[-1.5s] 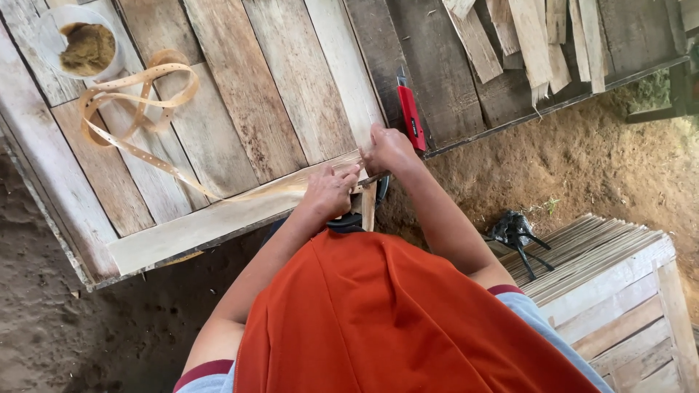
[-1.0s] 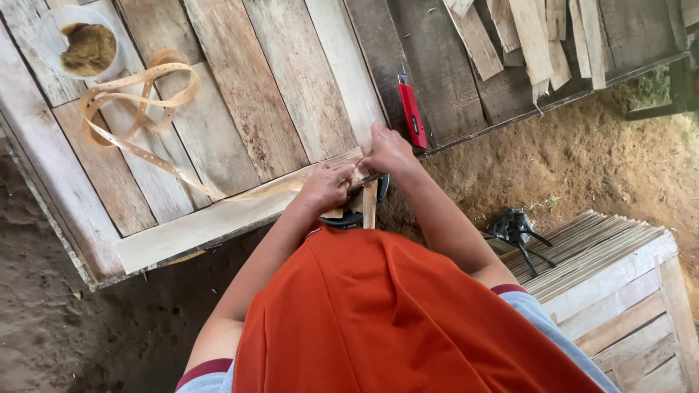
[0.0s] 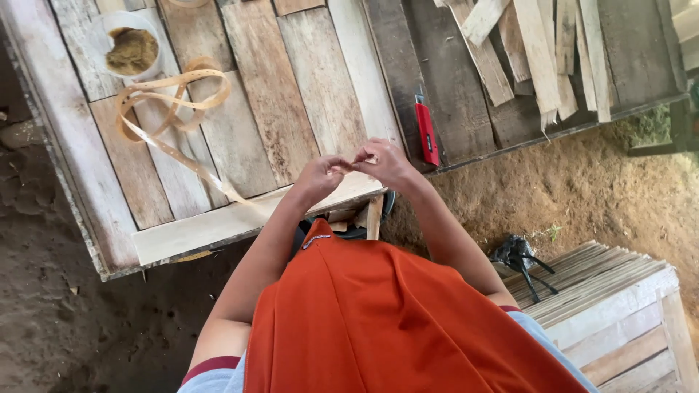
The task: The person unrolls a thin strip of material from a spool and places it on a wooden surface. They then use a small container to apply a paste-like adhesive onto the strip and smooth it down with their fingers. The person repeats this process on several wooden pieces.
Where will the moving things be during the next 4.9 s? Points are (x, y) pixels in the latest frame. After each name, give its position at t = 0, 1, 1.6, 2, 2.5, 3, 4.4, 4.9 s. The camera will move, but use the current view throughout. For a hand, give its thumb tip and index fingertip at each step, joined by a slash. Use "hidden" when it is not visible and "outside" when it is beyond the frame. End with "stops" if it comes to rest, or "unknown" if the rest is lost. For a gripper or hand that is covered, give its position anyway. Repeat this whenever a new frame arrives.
long tan perforated tape strip: (167, 120) (149, 116) (144, 109) (160, 111) (163, 119) (167, 115) (182, 114) (179, 117)
small plastic tub with yellow-brown contents: (127, 48) (127, 48) (135, 43) (282, 114) (298, 122) stops
left hand: (340, 176)/(354, 169) (165, 106)/(176, 104) (167, 99)/(176, 96) (274, 155)/(282, 159) (276, 160)/(279, 164) (277, 140)/(281, 151) (354, 180)/(358, 173) (344, 191)/(337, 170)
right hand: (352, 168)/(355, 163) (170, 64)/(165, 53) (177, 50)/(180, 42) (314, 124)/(320, 119) (343, 100)/(352, 100) (295, 168)/(280, 130) (357, 173)/(357, 170) (393, 187)/(393, 184)

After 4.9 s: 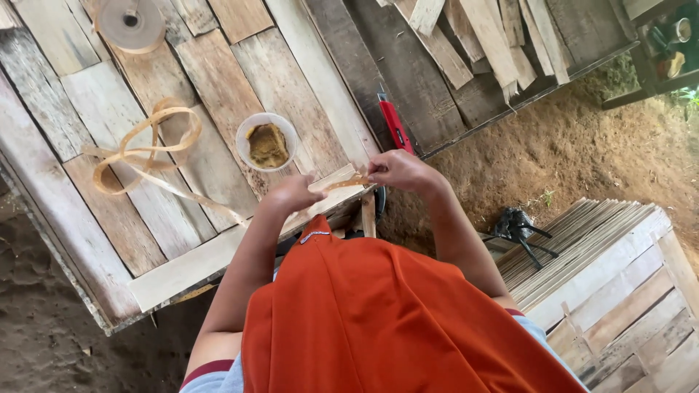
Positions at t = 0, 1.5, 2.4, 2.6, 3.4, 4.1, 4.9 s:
left hand: (324, 198)/(314, 179) (346, 174)/(336, 175) (334, 180)/(334, 180) (330, 177)/(329, 179) (338, 186)/(336, 188) (352, 188)/(356, 182) (342, 193)/(347, 187)
right hand: (369, 184)/(370, 181) (370, 180)/(376, 179) (342, 142)/(345, 133) (344, 139)/(346, 133) (342, 133)/(345, 130) (365, 179)/(376, 163) (371, 171)/(378, 162)

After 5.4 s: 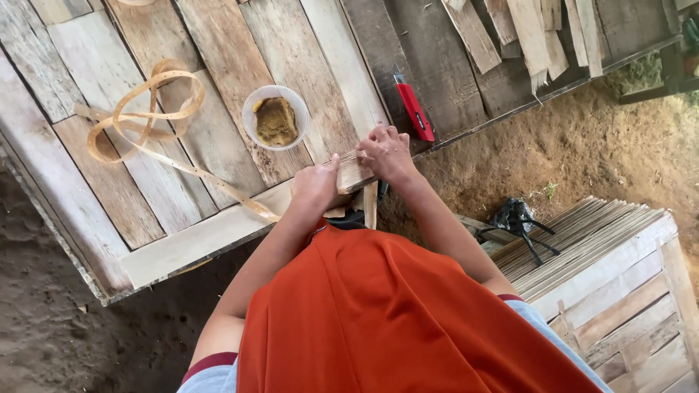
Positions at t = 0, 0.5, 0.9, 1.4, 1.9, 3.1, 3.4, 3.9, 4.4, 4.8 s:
long tan perforated tape strip: (144, 126) (144, 125) (150, 139) (154, 158) (125, 143) (59, 143) (98, 150) (77, 173) (51, 189) (79, 161)
pale wood veneer strip: (242, 219) (248, 221) (248, 221) (248, 221) (248, 221) (248, 221) (248, 221) (217, 240) (228, 230) (227, 236)
left hand: (330, 181)/(337, 159) (337, 167)/(338, 152) (343, 161)/(344, 140) (322, 201)/(330, 192) (242, 193)/(253, 202) (145, 147)/(173, 146) (219, 202)/(220, 189) (176, 267)/(152, 245) (176, 260)/(152, 255) (167, 268)/(152, 262)
right hand: (361, 161)/(360, 150) (367, 164)/(365, 153) (349, 169)/(348, 163) (353, 163)/(356, 163) (318, 94)/(325, 92) (275, 141)/(250, 112) (170, 133)/(175, 112) (113, 202)/(98, 194) (95, 258)/(87, 262) (135, 250)/(125, 256)

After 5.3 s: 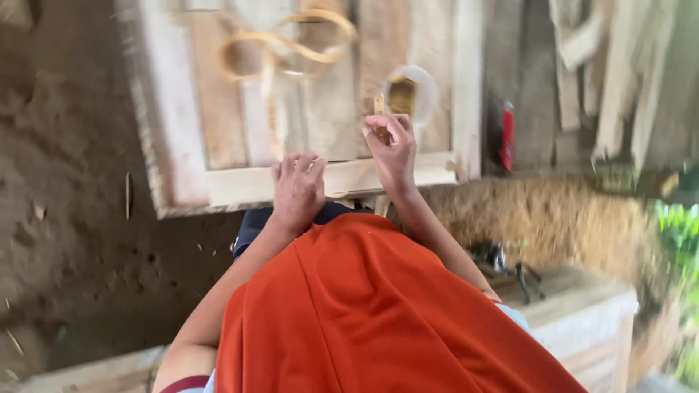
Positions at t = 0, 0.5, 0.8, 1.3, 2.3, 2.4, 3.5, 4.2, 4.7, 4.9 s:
long tan perforated tape strip: (278, 52) (283, 68) (283, 71) (286, 70) (294, 66) (298, 68) (260, 79) (248, 83) (260, 77) (260, 75)
pale wood veneer strip: (336, 177) (324, 176) (323, 179) (324, 178) (323, 177) (321, 177) (312, 190) (288, 197) stops
left hand: (316, 175)/(324, 163) (363, 174)/(364, 167) (368, 181)/(369, 163) (367, 173)/(369, 162) (369, 184)/(372, 164) (367, 182)/(371, 162) (254, 205)/(246, 201) (243, 212)/(233, 204) (244, 211)/(202, 195) (246, 210)/(204, 192)
right hand: (367, 130)/(368, 121) (452, 155)/(460, 154) (447, 149)/(462, 149) (453, 157)/(455, 153) (498, 150)/(499, 135) (495, 143)/(496, 125) (245, 168)/(246, 165) (204, 206)/(210, 206) (215, 194)/(224, 195) (217, 192)/(229, 193)

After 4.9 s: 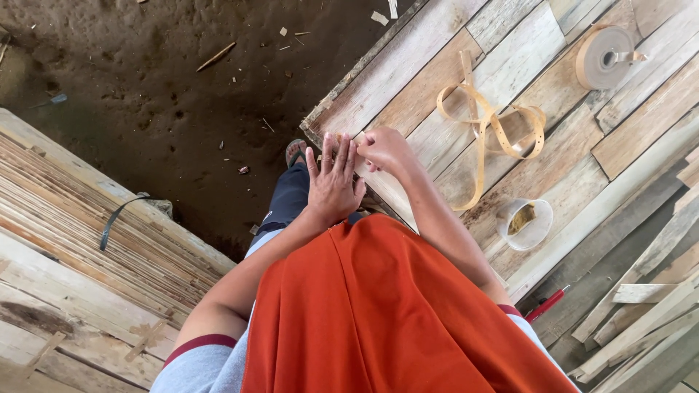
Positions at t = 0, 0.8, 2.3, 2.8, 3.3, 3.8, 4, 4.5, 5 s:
long tan perforated tape strip: (486, 120) (486, 121) (489, 122) (488, 125) (485, 122) (491, 125) (492, 122) (514, 137) (499, 124)
pale wood veneer strip: (401, 204) (393, 205) (411, 218) (411, 218) (438, 233) (424, 219) stops
left hand: (361, 182)/(354, 143) (361, 174)/(355, 144) (387, 158)/(368, 114) (378, 148)/(362, 113) (342, 159)/(347, 142) (414, 150)/(411, 148) (453, 180)/(459, 177) (507, 188)/(513, 188) (502, 225)/(521, 220)
right hand: (358, 151)/(363, 159) (367, 158)/(366, 158) (374, 149)/(379, 143) (368, 164)/(371, 153) (367, 156)/(363, 164) (402, 159)/(401, 153) (424, 166)/(425, 159) (484, 202)/(497, 189) (536, 225)/(540, 226)

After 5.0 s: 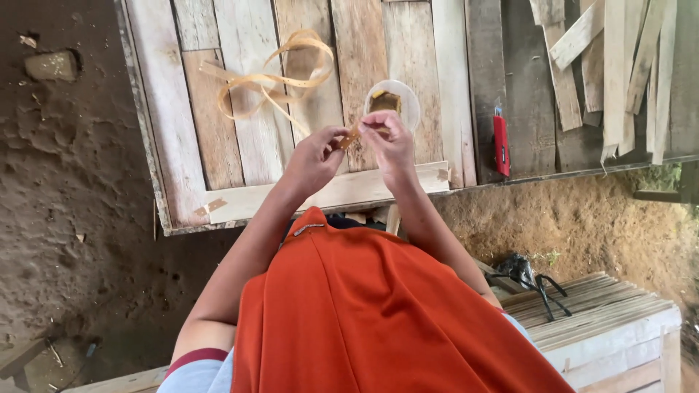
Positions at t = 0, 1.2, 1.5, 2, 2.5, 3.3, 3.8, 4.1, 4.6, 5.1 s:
pale wood veneer strip: (333, 192) (333, 192) (333, 192) (333, 192) (333, 192) (346, 190) (346, 187) (341, 190) (336, 189) (331, 178)
left hand: (341, 152)/(349, 133) (163, 121)/(161, 107) (124, 129)/(123, 113) (152, 134)/(137, 106) (149, 134)/(131, 107) (200, 209)/(210, 192) (203, 215)/(213, 195) (190, 219)/(201, 194) (178, 185)/(221, 186) (281, 167)/(294, 168)
right hand: (359, 126)/(364, 123) (167, 115)/(162, 92) (144, 117)/(148, 116) (160, 113)/(171, 113) (181, 116)/(185, 108) (222, 208)/(217, 192) (225, 208)/(228, 196) (218, 211)/(216, 198) (237, 217)/(236, 183) (313, 196)/(303, 192)

